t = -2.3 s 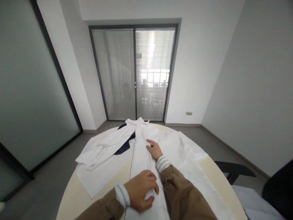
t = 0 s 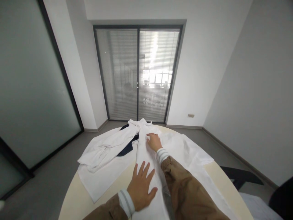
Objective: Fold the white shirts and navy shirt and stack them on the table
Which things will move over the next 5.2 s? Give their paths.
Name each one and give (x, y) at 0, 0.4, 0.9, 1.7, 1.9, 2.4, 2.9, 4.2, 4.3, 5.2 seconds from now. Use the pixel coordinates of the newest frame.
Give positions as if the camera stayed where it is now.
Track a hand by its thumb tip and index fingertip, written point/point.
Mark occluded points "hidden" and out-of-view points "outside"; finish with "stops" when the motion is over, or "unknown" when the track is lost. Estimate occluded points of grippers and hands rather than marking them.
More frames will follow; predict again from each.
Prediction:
white shirt: (157, 172) (145, 159) (148, 158) (164, 179) (172, 186) (172, 186) (176, 185) (167, 187) stops
left hand: (157, 189)/(156, 170) (154, 190)/(155, 168) (155, 190)/(155, 169) (157, 190)/(155, 170) (157, 190)/(155, 170) (159, 190)/(157, 173) (162, 174)/(159, 160) (160, 175)/(161, 160) (160, 174)/(161, 160) (158, 173)/(160, 162)
right hand: (149, 140)/(147, 135) (142, 131)/(141, 126) (143, 134)/(141, 129) (148, 155)/(147, 148) (150, 158)/(148, 150) (184, 147)/(185, 142) (191, 148)/(193, 147) (173, 191)/(167, 167) (173, 188)/(165, 167) outside/(177, 217)

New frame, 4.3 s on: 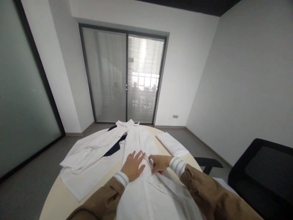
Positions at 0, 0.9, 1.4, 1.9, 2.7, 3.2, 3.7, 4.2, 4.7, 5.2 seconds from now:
white shirt: (146, 171) (147, 172) (146, 172) (142, 167) (141, 170) (142, 170) (142, 169) (141, 165) stops
left hand: (144, 166)/(145, 154) (142, 165)/(145, 156) (138, 166)/(143, 157) (151, 213)/(158, 197) outside unknown
right hand: (154, 175)/(148, 160) (170, 219)/(155, 196) (161, 217)/(142, 214) (149, 163)/(142, 157) (143, 157)/(143, 158) (146, 160)/(143, 155) (146, 163)/(142, 152) (143, 152)/(140, 152) (141, 157)/(140, 147) (141, 157)/(140, 147)

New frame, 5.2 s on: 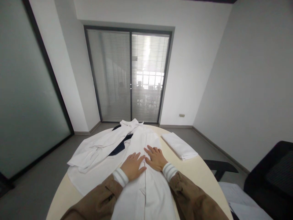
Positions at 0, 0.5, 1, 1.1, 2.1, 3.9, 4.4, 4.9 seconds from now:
white shirt: (146, 170) (146, 165) (142, 163) (142, 164) (143, 173) (146, 181) (146, 179) (146, 182)
left hand: (145, 168)/(144, 157) (145, 161)/(145, 152) (130, 147)/(132, 146) (130, 147)/(132, 146) unknown
right hand: (146, 158)/(144, 148) (155, 143)/(157, 138) unknown

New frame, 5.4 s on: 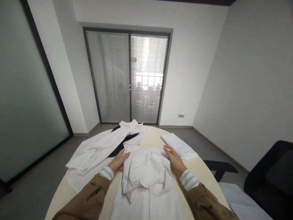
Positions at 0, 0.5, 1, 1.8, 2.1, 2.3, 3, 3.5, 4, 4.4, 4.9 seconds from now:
white shirt: (146, 180) (146, 177) (148, 174) (149, 174) (148, 175) (148, 170) stops
left hand: (131, 152)/(126, 149) (133, 157)/(130, 151) (136, 161)/(134, 154) (131, 176)/(136, 161) (131, 183)/(137, 166) (135, 170)/(135, 160) (132, 189)/(135, 170) (136, 186)/(137, 171) (137, 188)/(136, 166) (137, 180)/(138, 169) (135, 175)/(137, 165)
right hand: (164, 149)/(163, 146) (162, 152)/(162, 147) (161, 155)/(166, 144) (166, 169)/(161, 159) (168, 181)/(158, 164) (165, 170)/(159, 155) (170, 190)/(161, 160) (170, 193)/(158, 160) (170, 192)/(158, 161) (167, 177)/(162, 153) (167, 177)/(162, 155)

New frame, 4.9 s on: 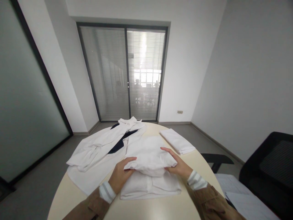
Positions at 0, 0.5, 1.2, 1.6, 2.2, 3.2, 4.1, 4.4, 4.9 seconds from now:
white shirt: (149, 164) (149, 164) (149, 164) (149, 164) (148, 164) (148, 165) (146, 169) stops
left hand: (134, 168)/(136, 159) (130, 169)/(135, 157) (132, 173)/(139, 171) (137, 191)/(139, 184) (139, 190)/(138, 186) (143, 183)/(147, 163) (146, 156)/(145, 154) (142, 149)/(140, 142) (137, 148)/(133, 142)
right hand: (165, 169)/(161, 149) (166, 167)/(163, 154) (167, 167)/(166, 166) (168, 181)/(163, 169) (162, 179)/(163, 172) (153, 202)/(145, 172) (141, 155)/(142, 144) (148, 147)/(149, 141) (150, 145)/(155, 140)

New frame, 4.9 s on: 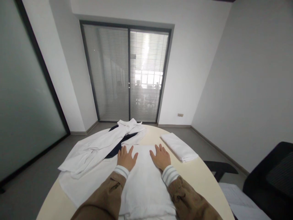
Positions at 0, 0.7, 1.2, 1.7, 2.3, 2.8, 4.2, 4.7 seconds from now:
white shirt: (145, 177) (146, 176) (146, 172) (147, 170) (148, 168) (147, 166) (151, 167) (148, 165)
left hand: (136, 154)/(132, 147) (131, 147)/(129, 141) (129, 142)/(128, 139) (133, 149)/(130, 143) (133, 156)/(133, 146) (131, 156)/(132, 147) (132, 155)/(134, 150) (128, 151)/(129, 152)
right hand: (151, 151)/(156, 145) (157, 151)/(159, 145) (160, 147)/(157, 144) (159, 153)/(159, 142) (162, 157)/(160, 142) (163, 159)/(161, 142) unknown

